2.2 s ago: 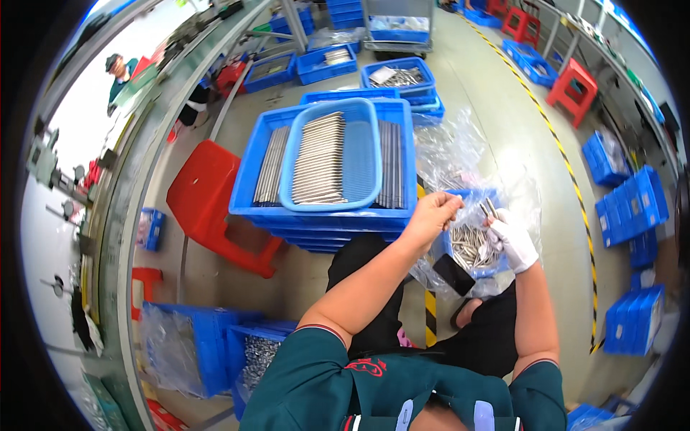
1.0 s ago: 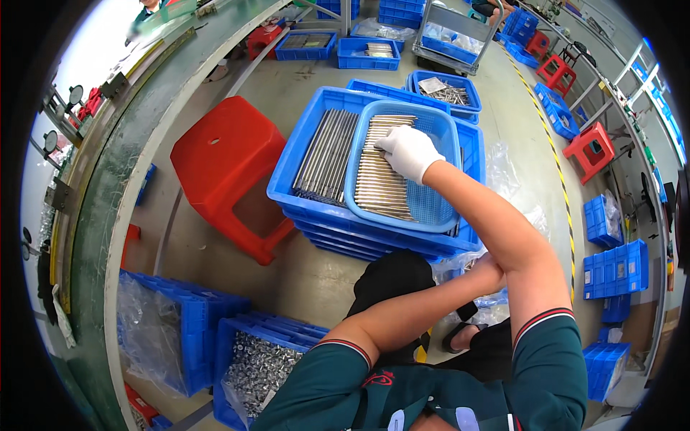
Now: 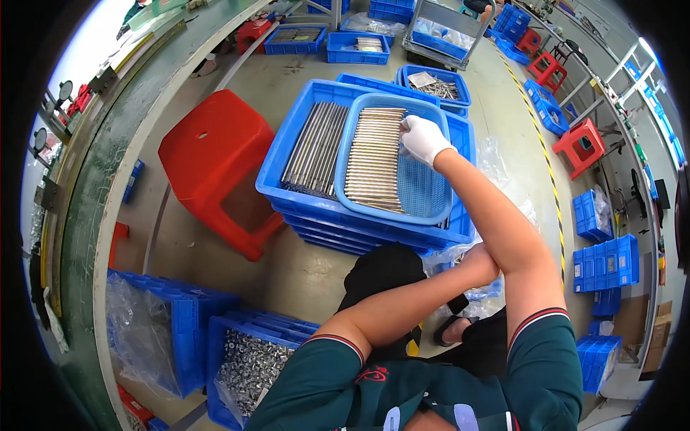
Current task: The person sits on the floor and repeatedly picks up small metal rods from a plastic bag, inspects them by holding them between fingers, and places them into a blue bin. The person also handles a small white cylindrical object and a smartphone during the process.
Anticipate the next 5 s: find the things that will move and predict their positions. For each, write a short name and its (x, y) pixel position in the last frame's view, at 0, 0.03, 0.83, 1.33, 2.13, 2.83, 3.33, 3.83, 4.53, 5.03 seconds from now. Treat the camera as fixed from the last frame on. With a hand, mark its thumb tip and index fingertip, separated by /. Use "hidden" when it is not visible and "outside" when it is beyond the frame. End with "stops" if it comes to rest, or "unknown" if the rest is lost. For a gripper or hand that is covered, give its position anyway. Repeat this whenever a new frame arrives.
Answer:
left hand: (504, 259)/(504, 253) (504, 259)/(503, 252) (510, 272)/(509, 256) (498, 259)/(495, 255) (505, 259)/(502, 261) (507, 259)/(501, 262) (508, 262)/(504, 264) stops
right hand: (404, 131)/(401, 131) (403, 131)/(401, 130) (387, 145)/(380, 137) (517, 162)/(518, 149) (468, 268)/(468, 268) (463, 266)/(462, 267) (465, 272)/(463, 272) (471, 266)/(469, 266) (457, 267)/(456, 268) (445, 277)/(444, 275)

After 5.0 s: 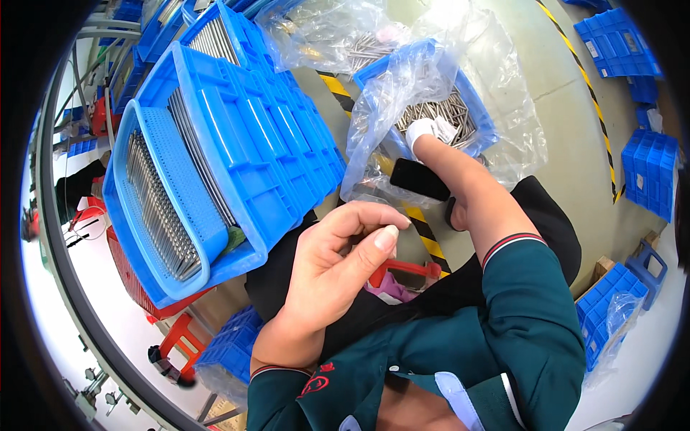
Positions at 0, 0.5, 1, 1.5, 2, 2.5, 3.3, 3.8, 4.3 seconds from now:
bunch of metal rods: (448, 129) (426, 116) (426, 177) (394, 209) (406, 187) (405, 166) (391, 167) (409, 166) (420, 170)
thin metal gauge pin: (410, 224) (388, 212) hidden hidden hidden hidden hidden hidden (370, 183)
left hand: (387, 233)/(397, 224) (366, 216)/(378, 206) (331, 138)/(362, 142) (346, 130)/(378, 147) (331, 141)/(356, 150) (335, 154)/(358, 158) (336, 157)/(356, 158) (330, 160)/(360, 159) (352, 179)/(375, 176)
right hand: (418, 145)/(417, 140) (430, 135)/(431, 134) (448, 200)/(454, 199) (400, 236)/(407, 208) (415, 207)/(411, 206) (413, 174)/(404, 177) (397, 180)/(401, 189) (414, 174)/(413, 182) (423, 192)/(426, 173)

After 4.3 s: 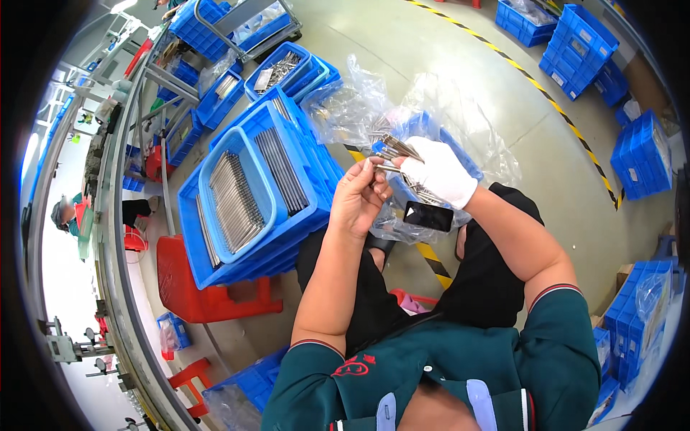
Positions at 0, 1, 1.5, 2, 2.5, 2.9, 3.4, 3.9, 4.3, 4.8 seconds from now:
bunch of metal rods: (398, 154) (400, 159) (402, 158) (396, 167) (396, 172) (393, 174) stops
left hand: (366, 162)/(378, 162) (373, 171)/(378, 168) (381, 169)/(383, 169) (370, 166)/(373, 172) (379, 174)/(379, 175) (373, 170)/(374, 171) (376, 177)/(375, 176) (371, 176)/(378, 169) (371, 178)/(378, 173) (376, 177)/(378, 177)
right hand: (400, 162)/(404, 159) (403, 167)/(406, 163) (401, 166)/(406, 163) (399, 176)/(407, 173) (399, 180)/(407, 176) (396, 181)/(404, 181) (396, 185)/(404, 191) stops

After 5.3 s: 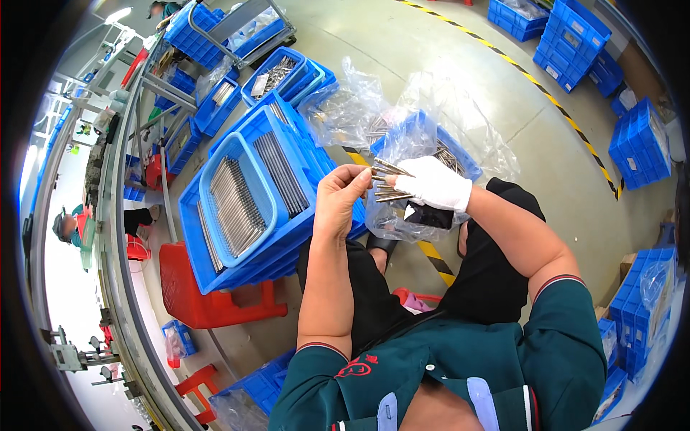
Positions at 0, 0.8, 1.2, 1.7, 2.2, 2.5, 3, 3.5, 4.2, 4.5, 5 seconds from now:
bunch of metal rods: (390, 180) (393, 179) (392, 187) (390, 191) (390, 194) (391, 194) (382, 188) (388, 187) (402, 166) (392, 159) (395, 190)
left hand: (367, 172)/(370, 171) (362, 170)/(364, 168) (372, 177)/(372, 175) (360, 170)/(363, 170) (371, 177)/(372, 172) (374, 176)/(376, 174) (356, 156)/(366, 158) (366, 153)/(381, 157) (387, 155)/(398, 145) (363, 141)/(367, 151) (373, 148)/(373, 154)
right hand: (389, 181)/(403, 189) (392, 183)/(401, 184) (390, 191)/(403, 194) (387, 194)/(404, 196) (388, 198)/(401, 200) (387, 197)/(402, 200) (383, 204)/(392, 206) (387, 188)/(390, 194) (394, 129)/(393, 139) (398, 136)/(389, 151) (384, 177)/(388, 199)

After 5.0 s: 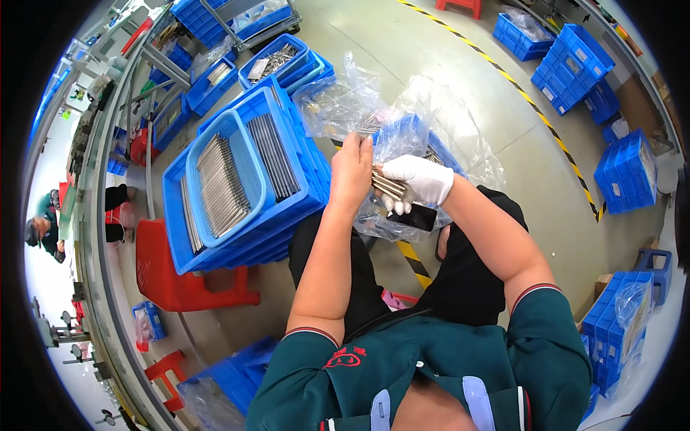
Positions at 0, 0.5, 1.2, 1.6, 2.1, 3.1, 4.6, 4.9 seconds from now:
bunch of metal rods: (387, 184) (364, 166) (381, 151) (385, 146) (389, 141) (383, 149) (382, 161) (378, 167)
left hand: (369, 141)/(367, 147) (342, 137)/(344, 143) (346, 143)/(356, 151) (347, 147)/(359, 150) (360, 154)/(367, 150) (360, 152)/(365, 155) (348, 150)/(353, 153) (360, 157)/(362, 158)
right hand: (378, 170)/(378, 192) (376, 175)/(377, 185) (387, 158)/(390, 165) (390, 154)/(395, 158) (394, 151)/(400, 153) (390, 159)/(400, 159) (387, 167)/(392, 175) (383, 171)/(392, 178)

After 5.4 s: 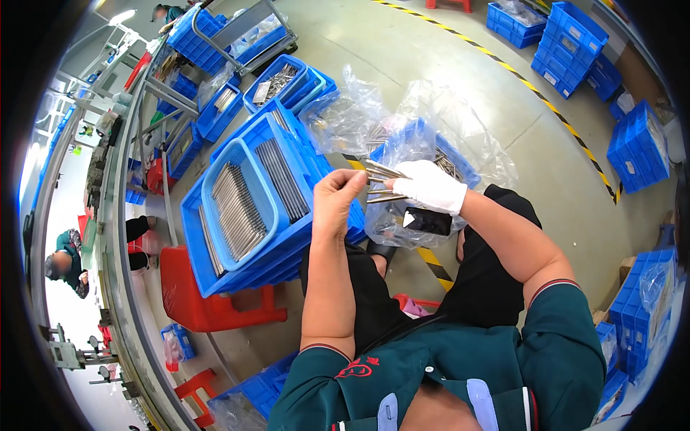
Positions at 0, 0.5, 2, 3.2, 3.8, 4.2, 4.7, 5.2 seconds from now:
bunch of metal rods: (384, 181) (384, 190) (383, 187) (383, 198) (381, 200) (372, 157) (226, 183) (228, 196)
left hand: (362, 173)/(363, 174) (364, 177)/(365, 176) (364, 175)/(369, 174) (366, 180)/(369, 177) (348, 159)/(362, 161) (355, 166)/(367, 173) (389, 177)/(395, 181) (388, 184)/(392, 179)
right hand: (389, 186)/(399, 188) (388, 194)/(401, 201) (389, 191)/(398, 198) (386, 202)/(402, 208) (384, 217)/(387, 203) (371, 181)/(365, 163) (234, 184)/(237, 176) (234, 198)/(233, 190)

